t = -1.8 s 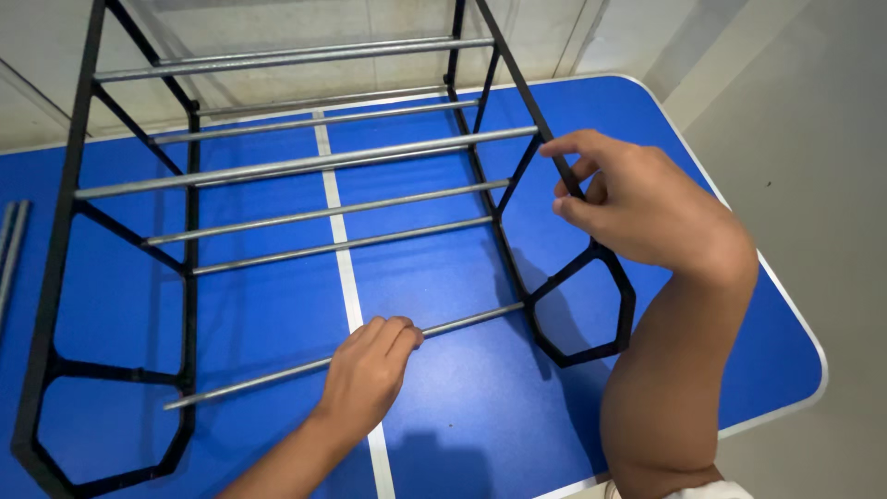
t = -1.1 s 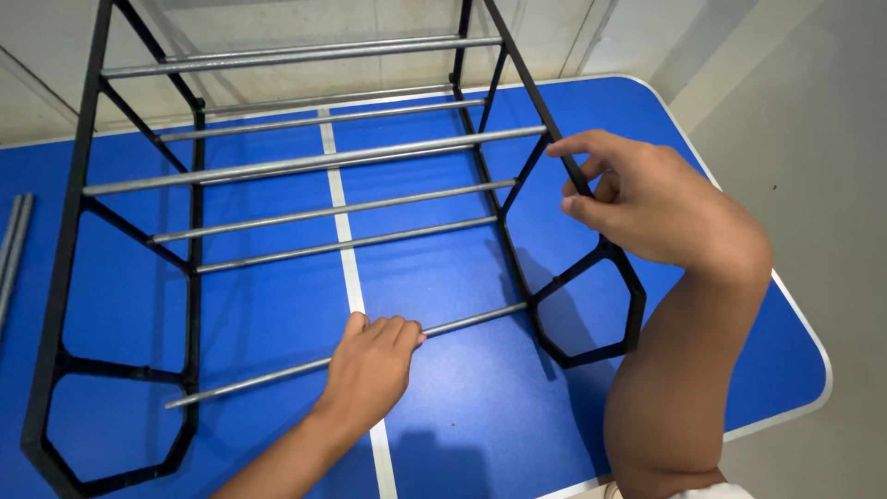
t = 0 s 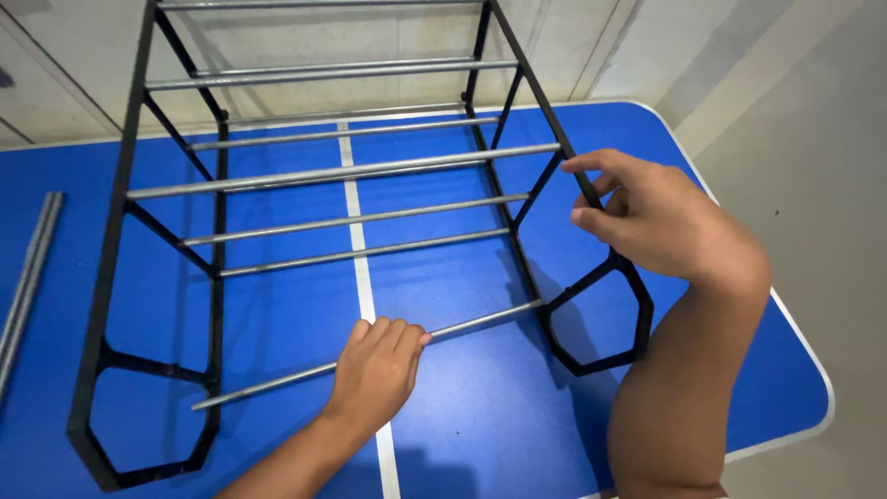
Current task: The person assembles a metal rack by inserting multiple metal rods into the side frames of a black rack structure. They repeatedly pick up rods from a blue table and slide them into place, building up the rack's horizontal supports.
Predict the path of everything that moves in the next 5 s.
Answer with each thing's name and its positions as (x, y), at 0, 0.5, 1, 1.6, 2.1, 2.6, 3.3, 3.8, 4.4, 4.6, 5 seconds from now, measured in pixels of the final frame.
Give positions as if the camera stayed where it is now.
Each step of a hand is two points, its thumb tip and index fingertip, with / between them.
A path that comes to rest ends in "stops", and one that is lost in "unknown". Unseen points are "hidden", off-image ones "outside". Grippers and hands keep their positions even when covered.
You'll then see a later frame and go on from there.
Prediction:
black rack frame with metal rods: (358, 215) (327, 192) stops
silver metal rod: (374, 355) (335, 295) (426, 216) (359, 192) (283, 158) (241, 217) (290, 158) (167, 107) (275, 226) (296, 218) (328, 214)
left hand: (426, 337)/(416, 345) (410, 284)/(425, 251) (348, 248)/(331, 212) (266, 213)/(234, 183) (191, 192)/(191, 130) (192, 152)/(169, 119) (246, 160)/(246, 128) (208, 140)/(231, 129) (256, 149)/(280, 131) (274, 153)/(295, 138) (317, 191)/(309, 139)
right hand: (580, 216)/(573, 167) (505, 273)/(492, 220) (550, 212)/(549, 177) (476, 190)/(474, 161) (418, 189)/(413, 207) (374, 225)/(350, 228) (394, 180)/(384, 156) (356, 249)/(328, 201) (291, 296)/(245, 279) (300, 269)/(268, 243) (306, 239)/(297, 205)

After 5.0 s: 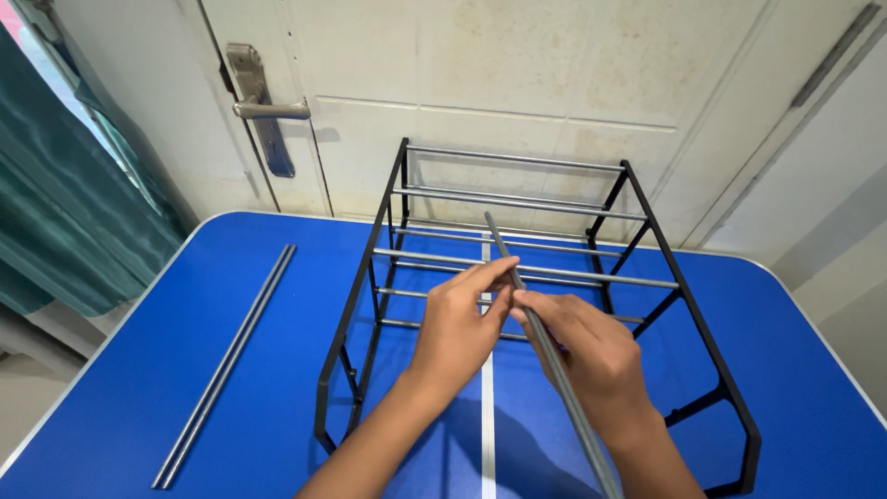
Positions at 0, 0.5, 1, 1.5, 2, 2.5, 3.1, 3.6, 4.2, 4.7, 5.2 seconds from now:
black rack frame with metal rods: (513, 291) (513, 291) (513, 291) (513, 291) (513, 291) (513, 291) (513, 291) (513, 291) (526, 305) (509, 304) (487, 309)
silver metal rod: (524, 302) (518, 307) (437, 248) (480, 271) (381, 317) (253, 363) (249, 360) (241, 352) stops
silver metal rod: (525, 269) (525, 269) (525, 269) (525, 269) (525, 269) (525, 269) (525, 269) (525, 269) (542, 293) (530, 311) (508, 311)
left hand: (511, 288)/(515, 256) (507, 279)/(508, 254) (481, 261)/(499, 265) (486, 299)/(494, 264) (385, 327)/(383, 311) (271, 345)/(262, 344) (260, 347)/(236, 334) (256, 337)/(233, 327) (378, 255)/(380, 243) (420, 250)/(412, 256) (420, 259)/(401, 278)
right hand: (513, 313)/(521, 291) (519, 313)/(523, 274) (525, 293)/(530, 255) (530, 296)/(530, 276) (546, 295)/(545, 284) (541, 292)/(539, 283) (538, 294)/(534, 284) (521, 301)/(522, 273) (537, 302)/(547, 285) (474, 321)/(488, 308) (411, 323)/(420, 311)

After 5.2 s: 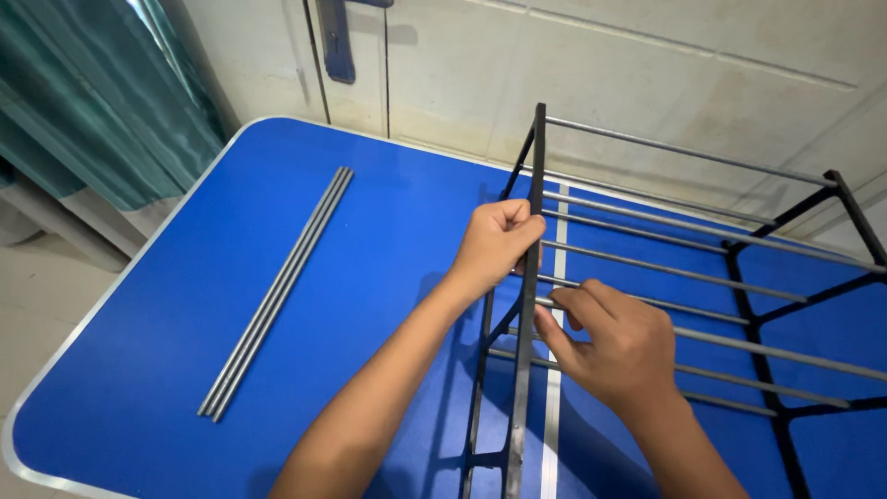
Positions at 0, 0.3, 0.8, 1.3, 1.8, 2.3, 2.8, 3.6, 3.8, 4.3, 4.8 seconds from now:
black rack frame with metal rods: (651, 316) (659, 322) (679, 331) (647, 297) (706, 315) (704, 314) (695, 305) (729, 317) stops
silver metal rod: (707, 338) (725, 347) (767, 357) (740, 338) (740, 338) (738, 328) (749, 325) (736, 257) (804, 251) (745, 262) (718, 271)
left hand: (542, 220)/(514, 241) (544, 219)/(512, 239) (540, 213)/(514, 235) (494, 183)/(484, 208) (619, 329)/(611, 297) (604, 317)/(604, 287) (606, 312)/(601, 284) (591, 234)/(530, 258) (600, 223)/(547, 243) (609, 264)/(583, 235) (505, 142)/(530, 160)
right hand: (537, 310)/(554, 299) (536, 316)/(562, 312) (548, 327)/(568, 305) (727, 328)/(756, 270) (873, 319)/outside outside outside outside outside outside outside

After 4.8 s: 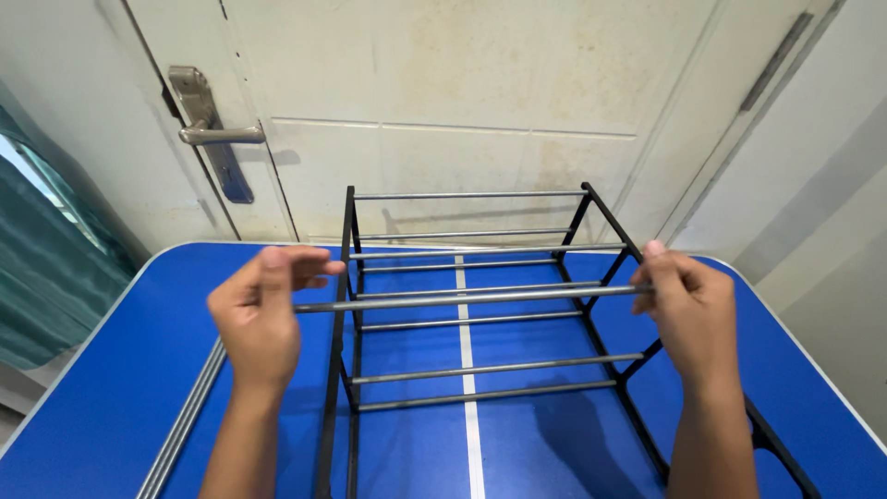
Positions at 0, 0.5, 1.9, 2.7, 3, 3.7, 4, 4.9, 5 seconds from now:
silver metal rod: (471, 298) (468, 297) (362, 300) (437, 270) (467, 268) (507, 262) (413, 318) (205, 405) (201, 407)
left hand: (272, 247)/(319, 253) (198, 252)/(288, 215) (377, 298)/(390, 283) (267, 240)/(260, 238) (318, 246)/(272, 229) (307, 246)/(283, 225) (399, 334)/(412, 303) (220, 389)/(210, 389) (220, 389)/(210, 390)
right hand: (655, 249)/(638, 284) (672, 246)/(625, 248) (478, 361)/(486, 299) (637, 293)/(623, 281) (649, 261)/(638, 256) (722, 241)/(663, 264) (623, 273)/(570, 296) (506, 307)/(497, 293) (501, 312)/(493, 297)

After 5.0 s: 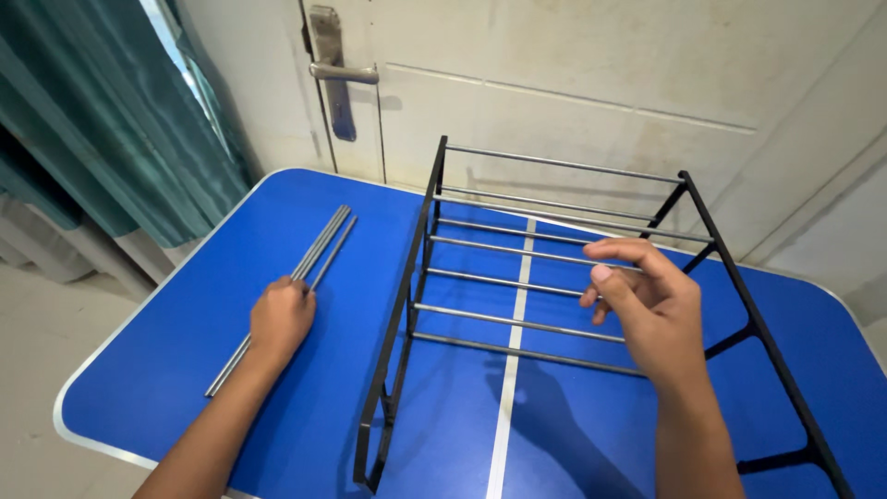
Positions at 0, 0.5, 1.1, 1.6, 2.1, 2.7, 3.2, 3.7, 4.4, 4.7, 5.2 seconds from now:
black rack frame with metal rods: (559, 305) (559, 305) (559, 305) (560, 307) (555, 306) (560, 312) (562, 316) (555, 305) (580, 301) stops
silver metal rod: (552, 328) (552, 328) (552, 328) (565, 335) (571, 341) (577, 346) (576, 343) (551, 332) (563, 333) (561, 336) (554, 337)
left hand: (312, 292)/(303, 291) (315, 282)/(294, 257) (358, 278)/(348, 256) (414, 332)/(422, 314) (439, 357)/(442, 339) (440, 355)/(438, 339) (436, 351)/(435, 333) (409, 333)/(397, 316) (506, 346)/(523, 335) (504, 336)/(521, 326) (509, 338)/(503, 325)
right hand: (598, 271)/(592, 255) (567, 286)/(562, 270) (513, 307)/(510, 289) (506, 329)/(511, 327) (448, 342)/(461, 336) (440, 350)/(482, 351) (450, 354)/(463, 331) (637, 281)/(666, 248) (736, 279)/(744, 261) (752, 287)/(750, 261) (751, 285)/(745, 259)

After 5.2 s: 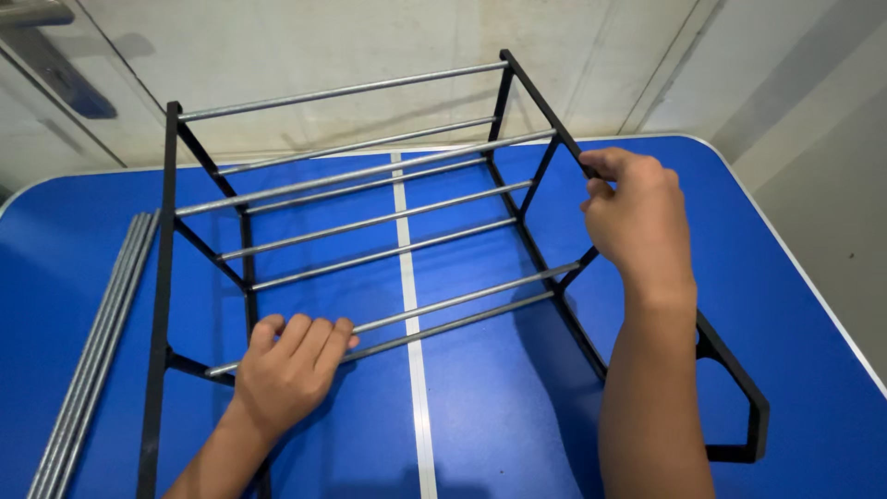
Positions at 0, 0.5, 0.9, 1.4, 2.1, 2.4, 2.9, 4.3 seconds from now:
black rack frame with metal rods: (412, 266) (412, 267) (409, 266) (401, 265) (347, 280) stops
silver metal rod: (398, 317) (398, 317) (396, 318) (400, 310) (443, 302) (483, 240) (486, 229) (393, 213)
left hand: (352, 331)/(341, 318) (349, 339)/(343, 318) (350, 334)/(338, 320) (344, 328)/(338, 306) (309, 339)/(324, 307) (312, 338)/(311, 323) (308, 320)/(310, 312) (141, 316)/(145, 308)
right hand: (598, 183)/(588, 153) (602, 176)/(586, 152) (603, 173)/(589, 153) (563, 168)/(569, 137) (453, 322)/(447, 297) (484, 252)/(488, 235) (495, 235)/(504, 224) (442, 221)/(447, 205)

